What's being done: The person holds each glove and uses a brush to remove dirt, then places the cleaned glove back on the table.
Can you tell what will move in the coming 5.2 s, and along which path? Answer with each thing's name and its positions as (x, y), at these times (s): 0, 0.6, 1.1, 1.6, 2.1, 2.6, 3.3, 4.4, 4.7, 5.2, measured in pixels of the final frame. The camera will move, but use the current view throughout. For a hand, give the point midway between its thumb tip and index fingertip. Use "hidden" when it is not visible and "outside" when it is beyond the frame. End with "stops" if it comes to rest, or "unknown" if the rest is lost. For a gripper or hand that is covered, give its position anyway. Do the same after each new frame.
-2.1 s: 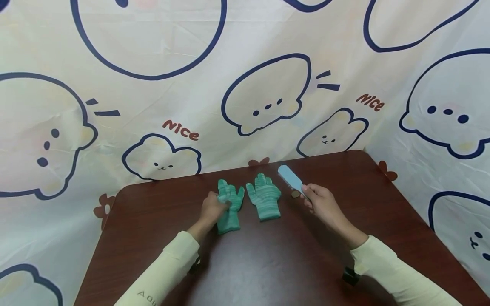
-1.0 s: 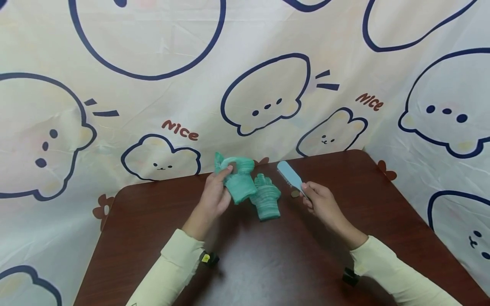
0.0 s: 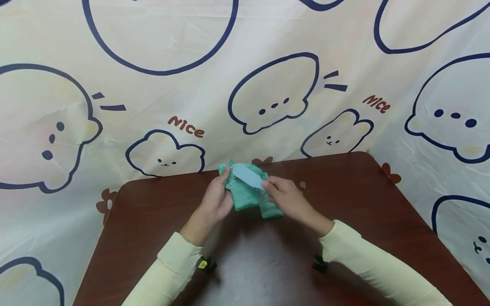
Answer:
green knit glove: (243, 187) (230, 178) (228, 179) (230, 179) (226, 179) (220, 178) (216, 179) (215, 180) (210, 177) (209, 179)
light blue brush: (250, 177) (242, 166) (246, 155) (235, 167) (242, 154) (224, 166) (225, 159) (218, 172) (220, 168) (221, 160)
left hand: (227, 164) (214, 165) (209, 165) (213, 162) (207, 166) (202, 164) (197, 167) (197, 166) (193, 166) (191, 168)
right hand: (259, 188) (251, 176) (251, 168) (243, 176) (247, 165) (233, 175) (232, 168) (228, 179) (228, 177) (227, 172)

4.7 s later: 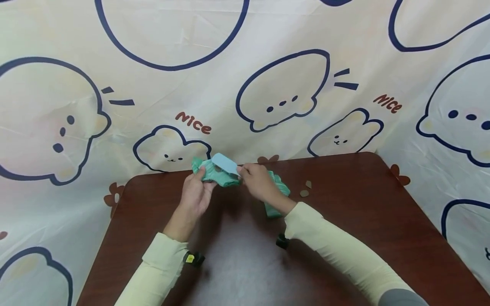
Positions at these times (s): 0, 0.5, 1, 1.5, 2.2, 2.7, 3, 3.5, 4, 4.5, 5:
green knit glove: (217, 174) (215, 176) (215, 175) (215, 178) (212, 175) (212, 176) (208, 174) (208, 175) (227, 179) (229, 173) (230, 177)
light blue brush: (227, 165) (228, 158) (226, 165) (228, 159) (234, 158) (221, 171) (226, 164) (243, 157) (228, 171) (239, 162) (246, 156)
left hand: (200, 163) (197, 165) (196, 165) (198, 167) (193, 165) (192, 165) (189, 166) (188, 167) (207, 164) (210, 165) (213, 165)
right hand: (234, 174) (233, 170) (232, 174) (234, 171) (240, 168) (228, 179) (233, 174) (247, 167) (236, 180) (246, 173) (250, 168)

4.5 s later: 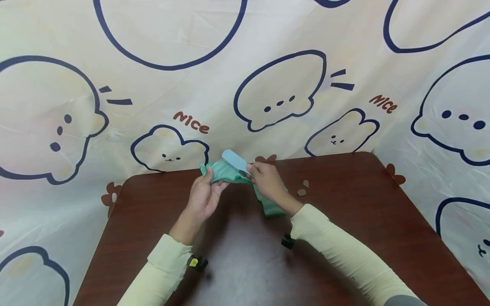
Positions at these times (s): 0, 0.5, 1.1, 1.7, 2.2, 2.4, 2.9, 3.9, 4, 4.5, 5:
green knit glove: (227, 173) (228, 176) (231, 173) (231, 181) (241, 180) (243, 181) (234, 181) (238, 185) (233, 183) (243, 186) (243, 185)
light blue brush: (237, 162) (244, 156) (241, 163) (249, 161) (251, 171) (255, 172) (270, 159) (275, 164) (275, 165) (252, 177) (272, 169)
left hand: (208, 164) (211, 165) (218, 166) (215, 171) (225, 172) (228, 174) (219, 171) (224, 176) (220, 175) (232, 175) (226, 176)
right hand: (244, 172) (248, 167) (249, 173) (254, 174) (257, 183) (261, 183) (272, 176) (278, 180) (279, 180) (261, 193) (278, 184)

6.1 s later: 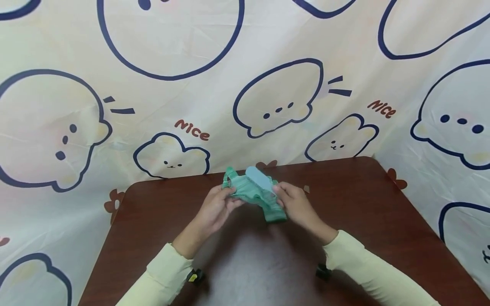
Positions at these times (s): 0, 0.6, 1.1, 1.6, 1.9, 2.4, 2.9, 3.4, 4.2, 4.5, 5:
green knit glove: (247, 189) (243, 195) (244, 188) (232, 187) (243, 191) (243, 186) (243, 191) (245, 188) (248, 194) (248, 186) (234, 185)
light blue brush: (261, 180) (250, 185) (256, 179) (277, 167) (249, 182) (258, 177) (255, 179) (255, 179) (252, 180) (261, 176) (281, 166)
left hand: (233, 183) (230, 182) (232, 181) (219, 179) (229, 178) (228, 179) (229, 180) (231, 179) (232, 181) (235, 182) (220, 176)
right hand: (272, 192) (260, 197) (265, 193) (279, 182) (258, 195) (267, 187) (264, 191) (265, 191) (262, 192) (269, 190) (284, 180)

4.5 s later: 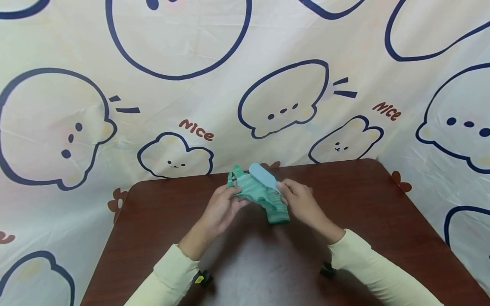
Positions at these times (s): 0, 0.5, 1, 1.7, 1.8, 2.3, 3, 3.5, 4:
green knit glove: (252, 187) (238, 186) (246, 191) (245, 193) (242, 192) (242, 187) (259, 177) (252, 191) (250, 196)
light blue brush: (265, 177) (285, 167) (256, 181) (286, 165) (287, 163) (274, 164) (270, 166) stops
left hand: (239, 182) (224, 176) (234, 179) (232, 184) (229, 183) (236, 183) (256, 192) (232, 182) (234, 186)
right hand: (274, 191) (289, 181) (265, 193) (287, 179) (288, 178) (262, 185) (255, 173) (254, 173) (256, 177)

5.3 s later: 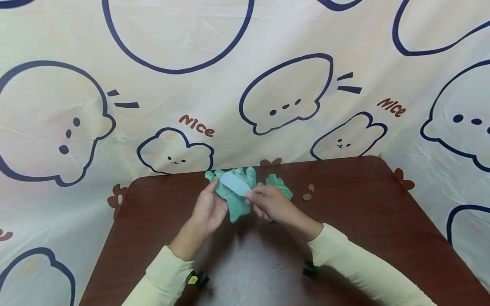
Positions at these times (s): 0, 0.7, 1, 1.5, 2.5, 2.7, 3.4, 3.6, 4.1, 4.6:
green knit glove: (235, 194) (231, 187) (229, 189) (229, 187) (224, 186) (222, 185) (223, 186) (225, 189) (228, 186) (232, 185)
light blue brush: (237, 184) (240, 173) (238, 174) (237, 175) (233, 178) (232, 177) (235, 171) (246, 163) (232, 178) (263, 164)
left hand: (217, 175) (211, 177) (210, 178) (216, 184) (211, 183) (209, 184) (211, 187) (211, 188) (219, 181) (219, 182)
right hand: (242, 199) (243, 188) (242, 190) (241, 189) (239, 190) (238, 188) (241, 184) (246, 176) (238, 190) (263, 177)

